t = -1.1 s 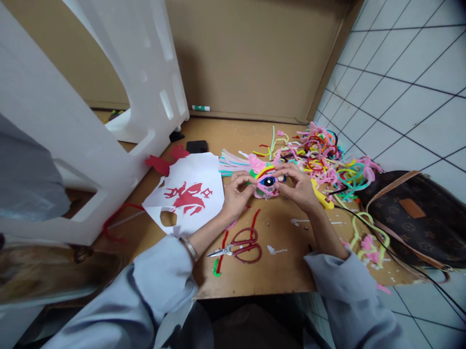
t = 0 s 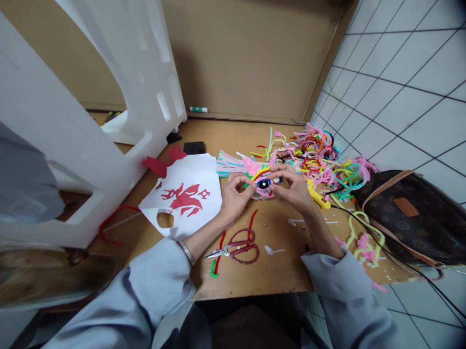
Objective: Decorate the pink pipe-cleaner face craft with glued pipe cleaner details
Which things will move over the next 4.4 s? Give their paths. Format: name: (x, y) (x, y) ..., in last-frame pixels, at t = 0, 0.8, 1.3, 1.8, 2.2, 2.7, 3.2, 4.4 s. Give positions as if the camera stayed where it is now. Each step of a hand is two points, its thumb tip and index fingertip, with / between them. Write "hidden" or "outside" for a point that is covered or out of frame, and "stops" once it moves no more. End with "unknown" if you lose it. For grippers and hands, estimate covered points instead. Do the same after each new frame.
left hand: (255, 185)/(252, 187) (255, 185)/(253, 186) (256, 185)/(249, 183) (257, 185)/(248, 183) (256, 185)/(248, 182) (258, 185)/(250, 183) (258, 185)/(249, 183) (258, 181)/(248, 173)
right hand: (266, 185)/(268, 181) (269, 181)/(271, 180) (272, 179)/(272, 175) (269, 181)/(271, 171) (270, 181)/(271, 174) (266, 184)/(271, 172) (269, 181)/(272, 168) (283, 167)/(280, 166)

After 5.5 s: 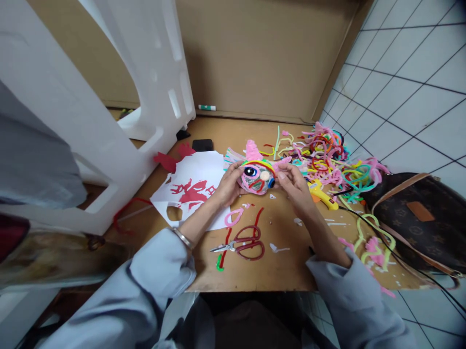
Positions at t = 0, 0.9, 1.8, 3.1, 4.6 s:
pink pipe-cleaner face craft: (256, 174) (255, 190) (258, 194) stops
yellow hot glue gun: (320, 193) (320, 193) (320, 193) (314, 192) (291, 166)
left hand: (248, 166)/(246, 163) (251, 180)/(254, 167) (258, 188)/(260, 172) (256, 188)/(255, 171) (256, 194)/(253, 174)
right hand: (277, 174)/(277, 169) (277, 181)/(287, 181) (260, 186)/(272, 169) (318, 186)/(322, 180) (291, 177)/(297, 167)

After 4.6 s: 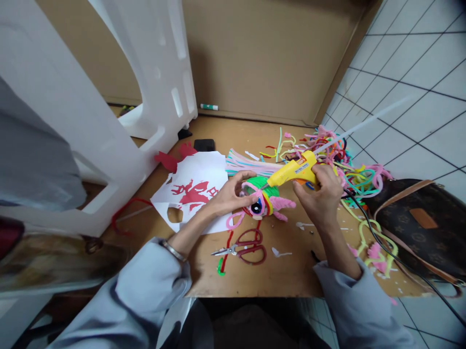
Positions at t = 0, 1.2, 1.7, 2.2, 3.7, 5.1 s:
pink pipe-cleaner face craft: (261, 199) (261, 199) (261, 199) (262, 198) (264, 197) (260, 188)
yellow hot glue gun: (297, 171) (297, 171) (297, 171) (299, 171) (325, 193) (325, 193)
right hand: (295, 181)/(302, 171) (300, 182)/(303, 173) (299, 181)/(301, 174) (295, 181)/(303, 172) (309, 196)/(296, 191) (267, 184)/(264, 180)

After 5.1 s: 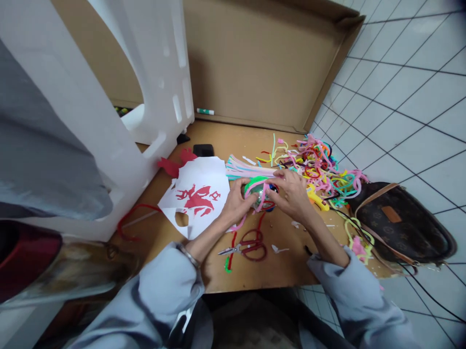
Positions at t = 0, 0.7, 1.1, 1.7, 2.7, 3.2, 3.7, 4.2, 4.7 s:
pink pipe-cleaner face craft: (260, 192) (256, 191) (255, 192) (255, 191) (254, 186) (253, 186) (262, 184) stops
yellow hot glue gun: (315, 199) (315, 199) (315, 199) (315, 199) (315, 199) (315, 199) (315, 199) (315, 199) (305, 194)
left hand: (256, 194)/(251, 183) (251, 193)/(252, 178) (251, 194)/(254, 180) (250, 196)/(255, 181) (242, 189)/(245, 178) (251, 195)/(243, 179) (262, 198)/(248, 182) stops
right hand: (267, 188)/(263, 184) (263, 183)/(252, 181) (264, 184)/(251, 182) (263, 184)/(251, 183) (270, 197)/(270, 175) (258, 200)/(264, 175) (269, 197)/(271, 174) (268, 198)/(271, 174) (314, 202)/(312, 194)

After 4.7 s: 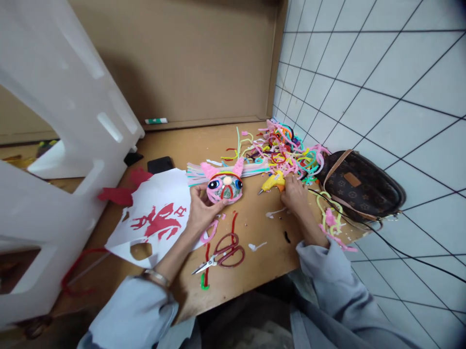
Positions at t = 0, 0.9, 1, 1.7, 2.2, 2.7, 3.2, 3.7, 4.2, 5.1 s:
right hand: (285, 187)/(283, 179) (241, 174)/(241, 173) (240, 177)/(244, 171) (220, 198)/(247, 162) stops

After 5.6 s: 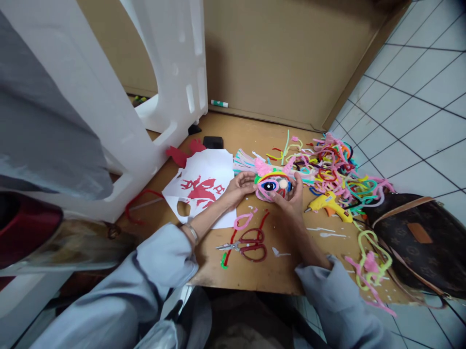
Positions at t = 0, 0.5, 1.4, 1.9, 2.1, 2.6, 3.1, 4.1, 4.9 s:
left hand: (260, 188)/(254, 177) (260, 188)/(254, 177) (260, 189)/(254, 178) (260, 189)/(255, 178) (260, 190)/(255, 178) (263, 192)/(254, 181) (263, 189)/(258, 189) stops

